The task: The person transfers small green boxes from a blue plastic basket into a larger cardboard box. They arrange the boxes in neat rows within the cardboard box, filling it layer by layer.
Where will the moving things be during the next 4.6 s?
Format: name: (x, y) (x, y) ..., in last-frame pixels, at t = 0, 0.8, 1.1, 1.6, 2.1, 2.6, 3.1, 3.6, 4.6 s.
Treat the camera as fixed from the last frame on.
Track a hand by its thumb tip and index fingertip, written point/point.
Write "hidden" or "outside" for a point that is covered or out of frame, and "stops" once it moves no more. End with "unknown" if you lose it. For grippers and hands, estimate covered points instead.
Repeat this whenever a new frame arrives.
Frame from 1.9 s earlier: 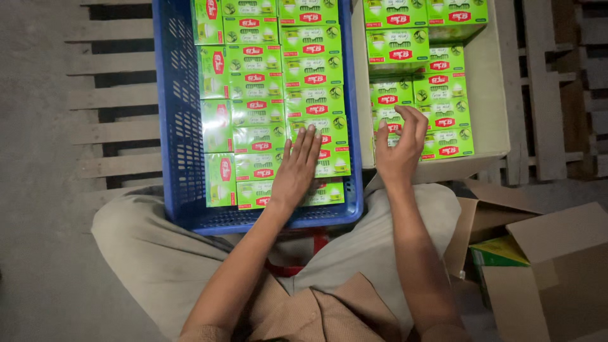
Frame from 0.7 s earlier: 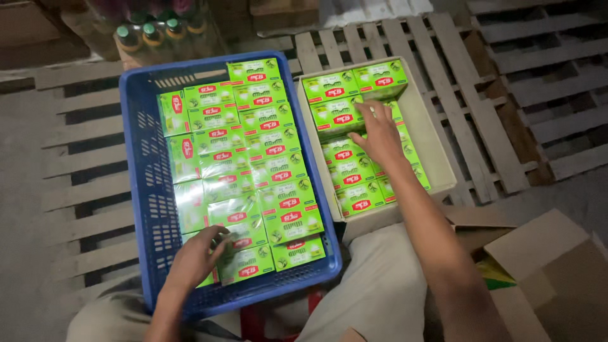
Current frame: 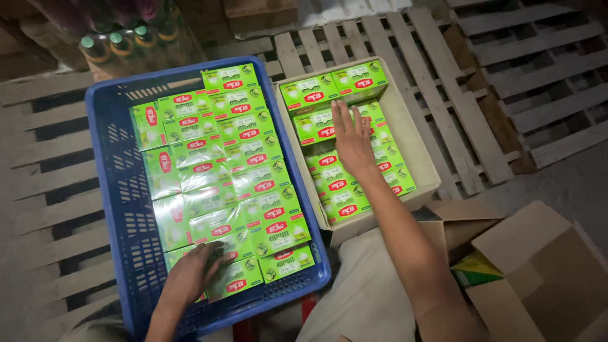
small green tea box: (319, 125) (339, 133) (293, 195) (263, 269) (270, 284) (289, 265) stops
left hand: (226, 261)/(221, 246) (220, 267)/(219, 244) (220, 280)/(205, 244) (256, 302)/(238, 260) (259, 321)/(245, 280) (282, 293)/(269, 258) (284, 280)/(275, 257) (288, 253)/(271, 224) (297, 245)/(272, 215)
right hand: (354, 141)/(335, 104) (362, 156)/(363, 116) (324, 214)/(302, 169) (291, 287)/(266, 247) (317, 226)/(321, 201) (327, 218)/(328, 201) (331, 214)/(330, 202) (333, 211)/(332, 203) (336, 209)/(334, 201)

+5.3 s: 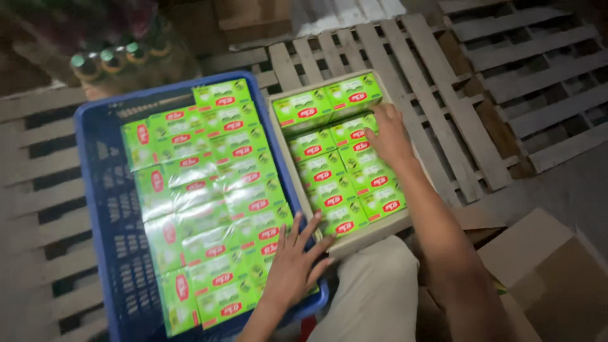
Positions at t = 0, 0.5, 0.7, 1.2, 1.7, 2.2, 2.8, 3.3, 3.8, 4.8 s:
small green tea box: (353, 92) (348, 94) (348, 96) (357, 111) (360, 163) (257, 254) (215, 267) (149, 164) (175, 113) (169, 107)
left hand: (331, 259)/(334, 239) (338, 259)/(334, 237) (335, 262)/(334, 237) (333, 261)/(332, 236) (324, 274)/(319, 233) (245, 288)/(215, 237) (217, 290)/(201, 248) (141, 182)/(132, 151) (185, 134)/(163, 98) (171, 125)/(170, 95)
right hand: (366, 129)/(370, 107) (352, 120)/(355, 81) (359, 116)/(356, 80) (372, 132)/(374, 96) (373, 185)/(369, 147) (286, 268)/(261, 223) (234, 283)/(215, 242) (257, 233)/(251, 204) (259, 220)/(258, 193) (260, 214)/(265, 186)

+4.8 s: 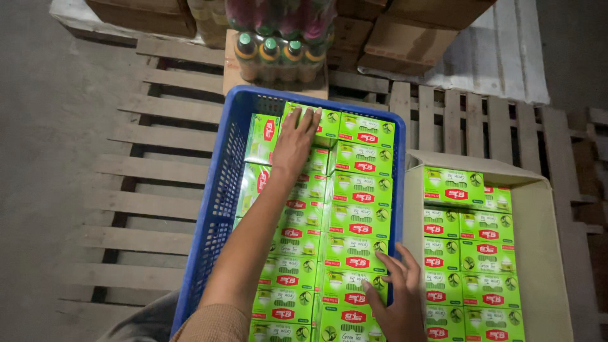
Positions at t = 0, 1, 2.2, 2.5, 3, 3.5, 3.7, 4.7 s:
small green tea box: (453, 186) (453, 186) (447, 191) (459, 197) (483, 222) (433, 236) (342, 265) (271, 204)
left hand: (301, 136)/(318, 110) (380, 306)/(388, 293) outside/(447, 337) outside/(448, 337) outside/(438, 338) (328, 323)/(339, 288) (292, 310)/(288, 254) (265, 214)/(270, 185)
right hand: (364, 282)/(378, 252) (409, 328)/(400, 312) (440, 218)/(474, 183) (443, 225)/(477, 182) (469, 243)/(503, 219) (434, 268)/(463, 224) (362, 295)/(364, 243) (341, 276)/(348, 246)

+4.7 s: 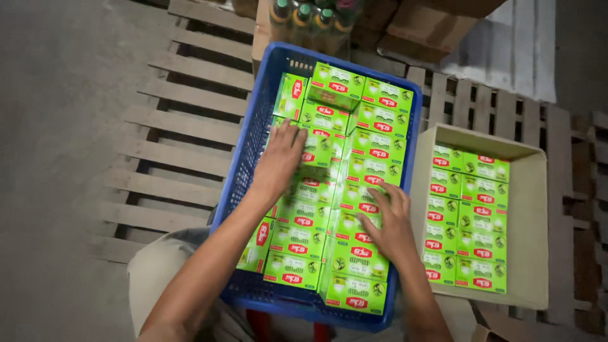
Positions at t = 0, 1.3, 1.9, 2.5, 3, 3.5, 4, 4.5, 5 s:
small green tea box: (304, 147) (332, 110) stops
small green tea box: (483, 218) (483, 218) (483, 218) (483, 218) (486, 219) (490, 219) (491, 219) (508, 206) (368, 214)
left hand: (297, 158)/(305, 131) (324, 119)/(345, 96) (347, 147)/(362, 107) (445, 278)/(447, 261) (439, 271)/(441, 264) (434, 269)/(435, 263) (429, 266)/(431, 264) (415, 251)/(440, 223) (349, 237)/(361, 191)
right hand: (359, 215)/(368, 191) (371, 211)/(374, 195) (413, 222)/(411, 210) (495, 246)/(513, 239) (496, 215)/(500, 216) (490, 240)/(511, 203) (521, 240)/(517, 211) (514, 238)/(543, 199) (381, 242)/(382, 195)

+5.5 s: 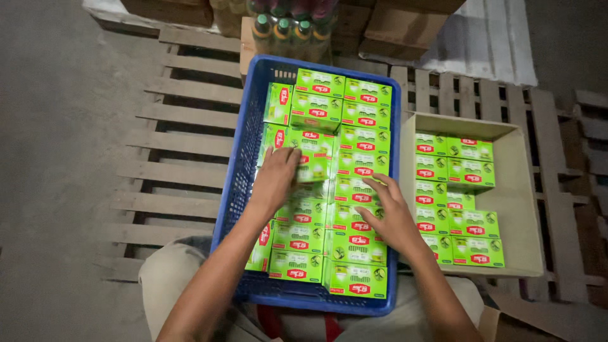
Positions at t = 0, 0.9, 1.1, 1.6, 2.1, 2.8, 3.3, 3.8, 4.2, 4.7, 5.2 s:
small green tea box: (302, 168) (314, 135) stops
small green tea box: (473, 223) (473, 223) (473, 223) (473, 223) (473, 223) (462, 224) (474, 224) (468, 225) (490, 219) (421, 202) (335, 223)
left hand: (290, 180)/(297, 152) (301, 148)/(320, 120) (301, 148)/(319, 119) (303, 145)/(321, 119) (372, 174)/(394, 147) (427, 239)/(428, 229) (430, 238)/(426, 232) (429, 239)/(423, 232) (439, 241)/(444, 226) (380, 229)/(382, 173) (327, 245)/(331, 202)
right hand: (358, 210)/(363, 179) (363, 204)/(368, 181) (364, 204)/(369, 182) (363, 203)/(368, 182) (446, 216)/(446, 199) (480, 224)/(494, 215) (483, 234)/(486, 209) (492, 244)/(486, 212) (506, 248)/(517, 212) (432, 233)/(448, 188) (346, 250)/(348, 205)

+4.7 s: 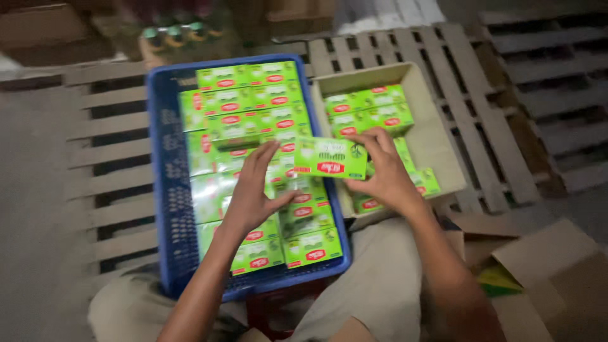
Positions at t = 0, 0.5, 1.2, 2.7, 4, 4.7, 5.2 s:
small green tea box: (331, 158) (267, 203) (240, 155) (239, 152) (241, 146) stops
left hand: (299, 195)/(281, 143) (263, 226)/(254, 185) (241, 174)/(227, 141) (222, 122)/(190, 107) (358, 203)/(365, 182) stops
right hand: (348, 183)/(347, 137) (280, 225)/(269, 183) (303, 186)/(304, 166) (300, 190)/(299, 171) (385, 172)/(381, 160) (389, 143)/(390, 107) (400, 138)/(393, 114)

